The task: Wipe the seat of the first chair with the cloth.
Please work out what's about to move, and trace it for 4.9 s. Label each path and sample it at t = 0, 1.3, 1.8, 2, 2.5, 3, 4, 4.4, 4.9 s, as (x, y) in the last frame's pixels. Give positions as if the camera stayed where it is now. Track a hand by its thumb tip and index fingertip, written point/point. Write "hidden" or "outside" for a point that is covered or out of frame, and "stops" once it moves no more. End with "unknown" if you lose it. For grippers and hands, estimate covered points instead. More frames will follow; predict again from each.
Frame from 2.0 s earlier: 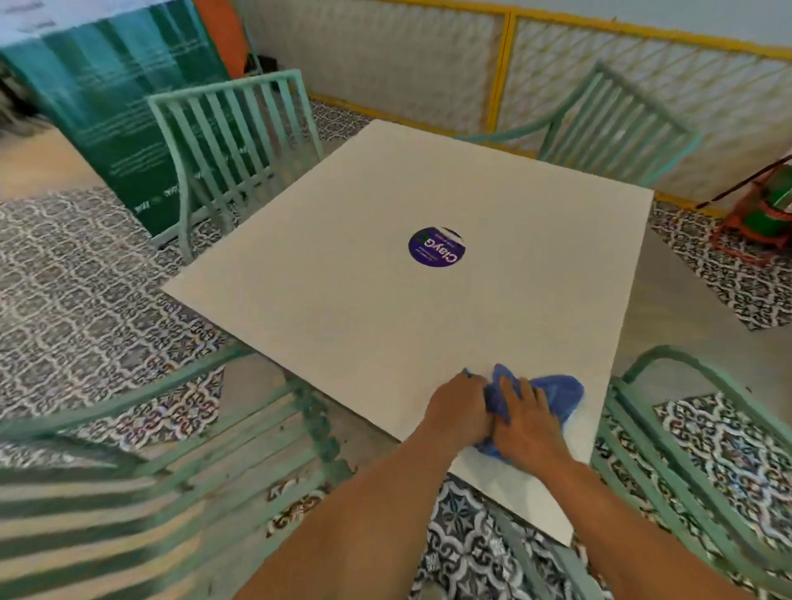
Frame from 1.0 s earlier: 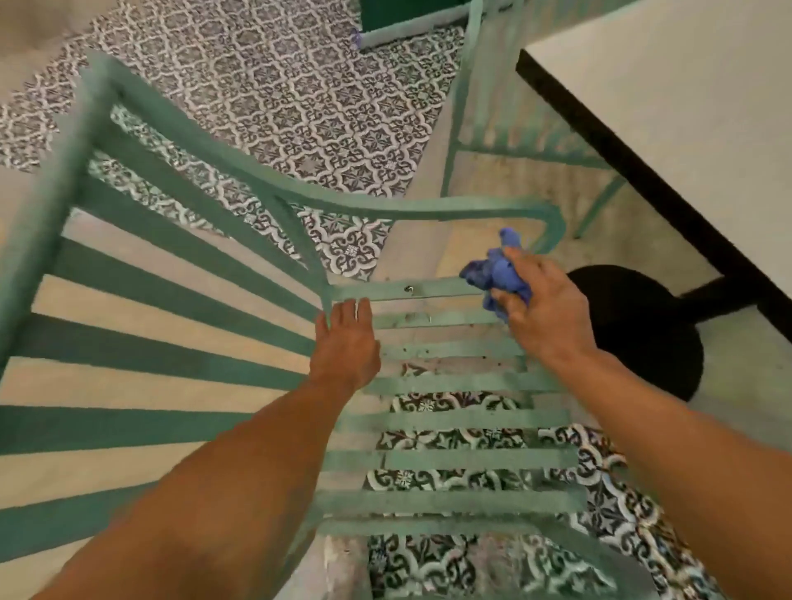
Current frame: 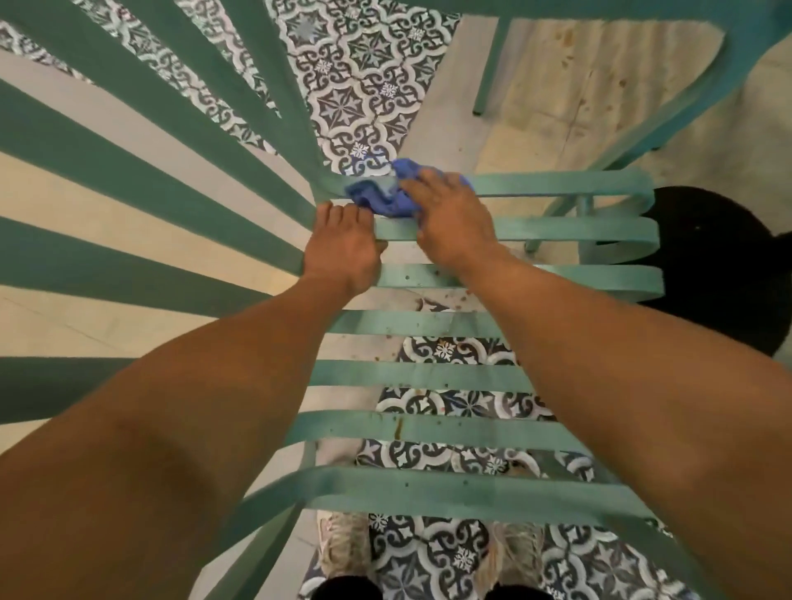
blue cloth: (394, 192) (423, 328) (316, 379) (498, 427) (316, 441) (440, 433) (536, 293) (377, 190) (575, 228)
left hand: (381, 236)/(362, 219) (383, 235)/(361, 224) (384, 233)/(362, 222) (382, 234)/(359, 222) (383, 234)/(361, 224) (384, 233)/(363, 225) (382, 235)/(363, 226) (367, 251)/(361, 230) (379, 238)/(363, 225)
right hand: (425, 217)/(408, 185) (435, 359)/(442, 336) (311, 424)/(314, 399) (522, 470)/(519, 435) (339, 485)/(325, 459) (430, 453)/(422, 417) (560, 281)/(578, 264) (370, 210)/(373, 187) (600, 237)/(603, 210)

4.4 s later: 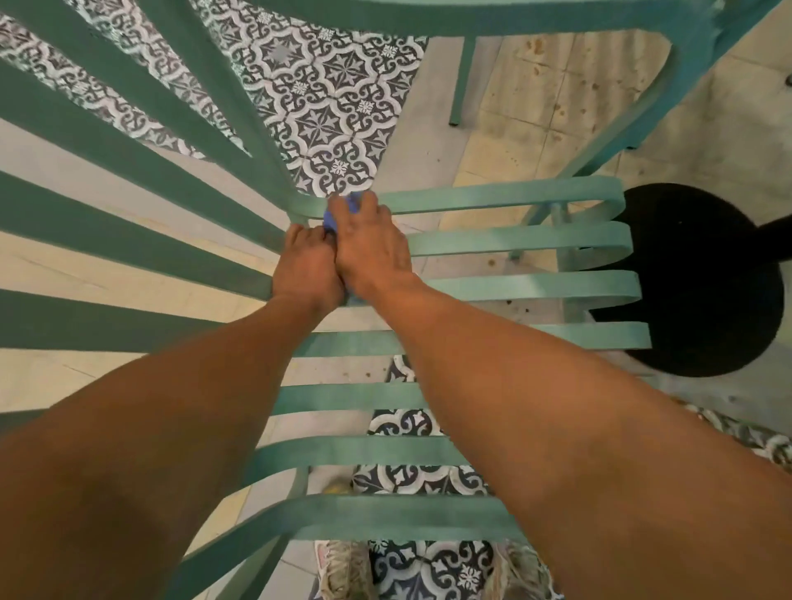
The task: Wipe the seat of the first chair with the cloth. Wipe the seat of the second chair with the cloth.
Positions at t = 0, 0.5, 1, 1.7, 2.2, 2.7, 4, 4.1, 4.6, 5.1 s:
blue cloth: (343, 209) (538, 234) (413, 317) hidden hidden hidden hidden hidden hidden hidden
left hand: (342, 269)/(336, 248) (353, 255)/(337, 244) (352, 266)/(331, 249) unknown
right hand: (340, 229)/(342, 205) (573, 242)/(574, 214) (445, 370)/(431, 331) unknown

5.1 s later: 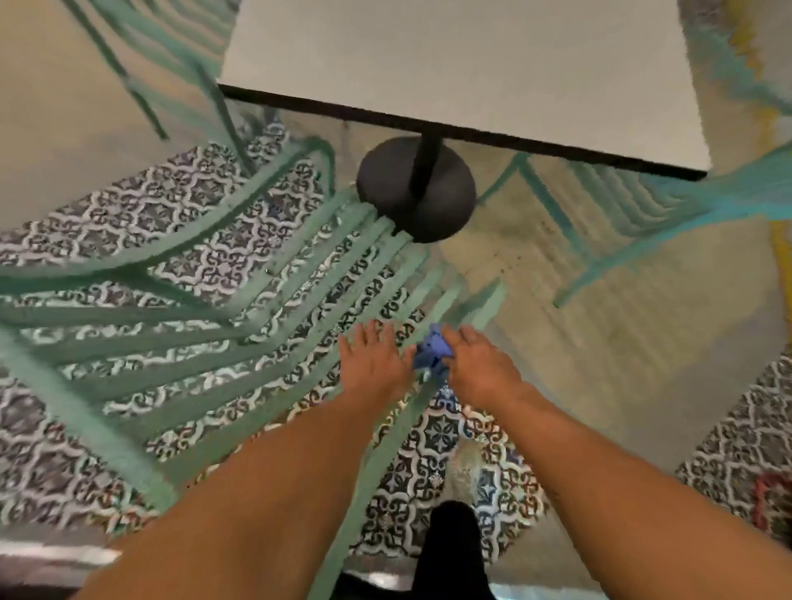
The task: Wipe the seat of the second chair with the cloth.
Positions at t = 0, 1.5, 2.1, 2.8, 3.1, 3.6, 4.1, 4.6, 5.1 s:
blue cloth: (433, 353) (318, 223) (352, 214) (381, 217) (285, 318) (349, 287) (398, 248) (377, 293) (339, 378)
left hand: (410, 343)/(385, 316) (297, 330)/(280, 323) (298, 326)/(278, 322) (293, 329)/(280, 323) (299, 330)/(287, 324) (298, 326)/(280, 321) (299, 325)/(287, 328) stops
right hand: (446, 359)/(440, 318) (317, 241)/(309, 218) (365, 219)/(357, 204) (382, 226)/(383, 210) (286, 325)/(283, 318) (347, 308)/(342, 292) (394, 264)/(398, 241) (391, 302)/(378, 292) (357, 395)/(337, 389)

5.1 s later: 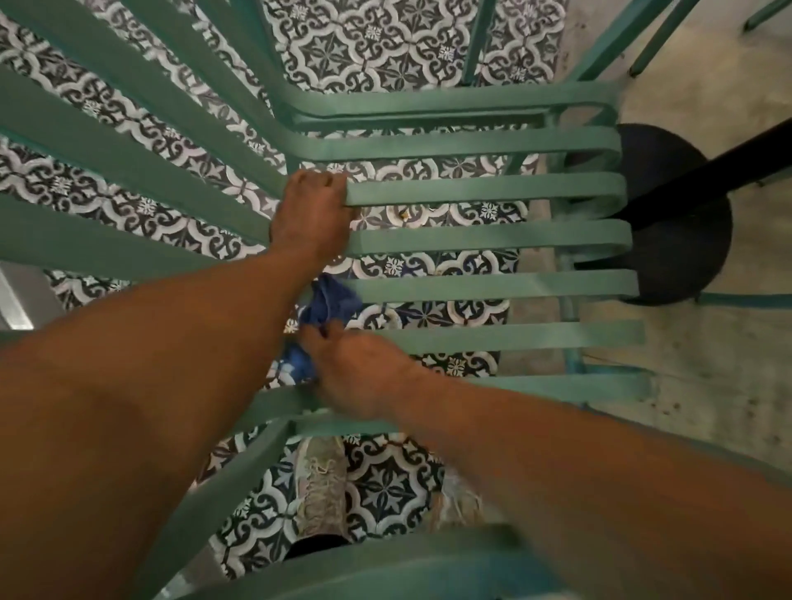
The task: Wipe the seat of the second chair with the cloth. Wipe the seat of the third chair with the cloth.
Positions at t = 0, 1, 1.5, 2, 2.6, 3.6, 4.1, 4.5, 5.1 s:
blue cloth: (322, 315) (574, 389) (472, 333) (368, 272) (342, 152) (539, 337) hidden hidden hidden
left hand: (354, 203)/(337, 187) (348, 200)/(335, 179) (348, 204)/(334, 184) (350, 206)/(337, 184) (341, 208)/(334, 195) (477, 312)/(462, 248) unknown
right hand: (320, 365)/(303, 326) (601, 419)/(583, 380) (482, 333)/(478, 298) (367, 270)/(376, 250) (348, 144)/(354, 121) (559, 357)/(565, 321) unknown

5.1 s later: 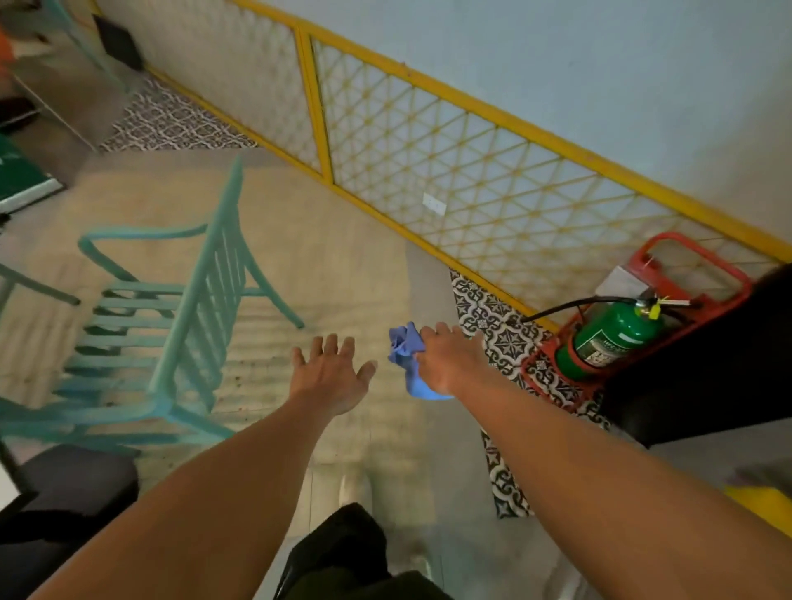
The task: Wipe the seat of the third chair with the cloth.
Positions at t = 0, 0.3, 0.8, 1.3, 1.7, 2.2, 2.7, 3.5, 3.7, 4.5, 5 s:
blue cloth: (412, 358) (397, 263) (360, 163) (291, 105) (193, 130) (92, 212) (121, 311) (197, 404) (124, 402) (52, 366) (153, 352)
left hand: (372, 359)/(349, 333) (365, 270)/(347, 259) (335, 168)/(319, 166) (271, 105)/(252, 117) (177, 139)/(158, 158) (113, 225)/(112, 253) (188, 308)/(190, 329) (206, 364)/(202, 381) (197, 362)/(204, 374) stops
right hand: (418, 352)/(427, 338) (404, 260)/(408, 248) (367, 167)/(368, 150) (301, 101)/(289, 96) (200, 119)/(182, 124) (91, 197)/(71, 215) (109, 303)/(104, 325) (216, 388)/(212, 406) (134, 389)/(124, 405) (60, 355)/(41, 361) (155, 337)/(144, 352)

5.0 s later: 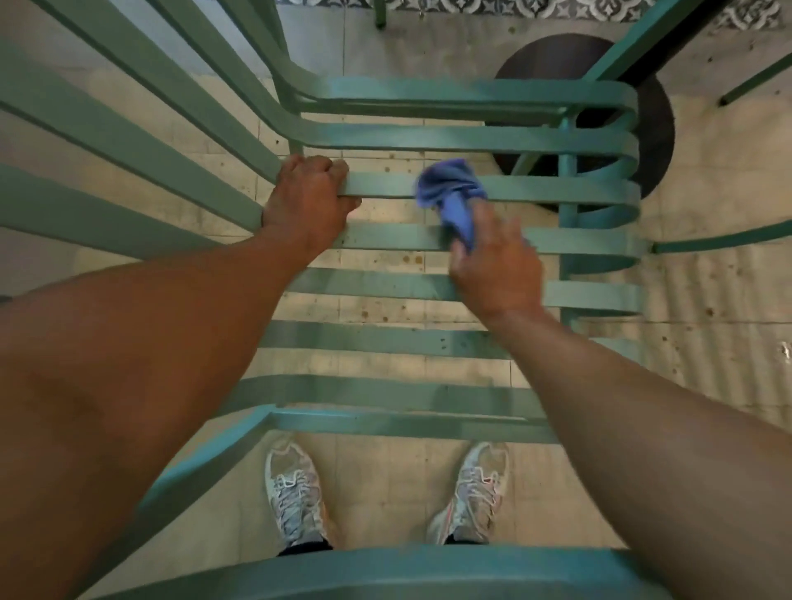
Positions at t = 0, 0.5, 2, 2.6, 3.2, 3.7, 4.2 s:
blue cloth: (450, 194) (354, 223) (457, 310) (344, 372) (266, 330) (340, 166) (540, 141)
left hand: (353, 191)/(336, 171) (342, 188)/(329, 176) (346, 199)/(330, 181) (345, 199)/(330, 180) (347, 196)/(329, 175) (335, 204)/(324, 190) (344, 197)/(329, 171)
right hand: (460, 237)/(473, 202) (327, 254)/(333, 223) (483, 363)/(484, 333) (374, 397)/(375, 375) (285, 314)/(291, 276) (354, 162)/(365, 150) (565, 123)/(588, 105)

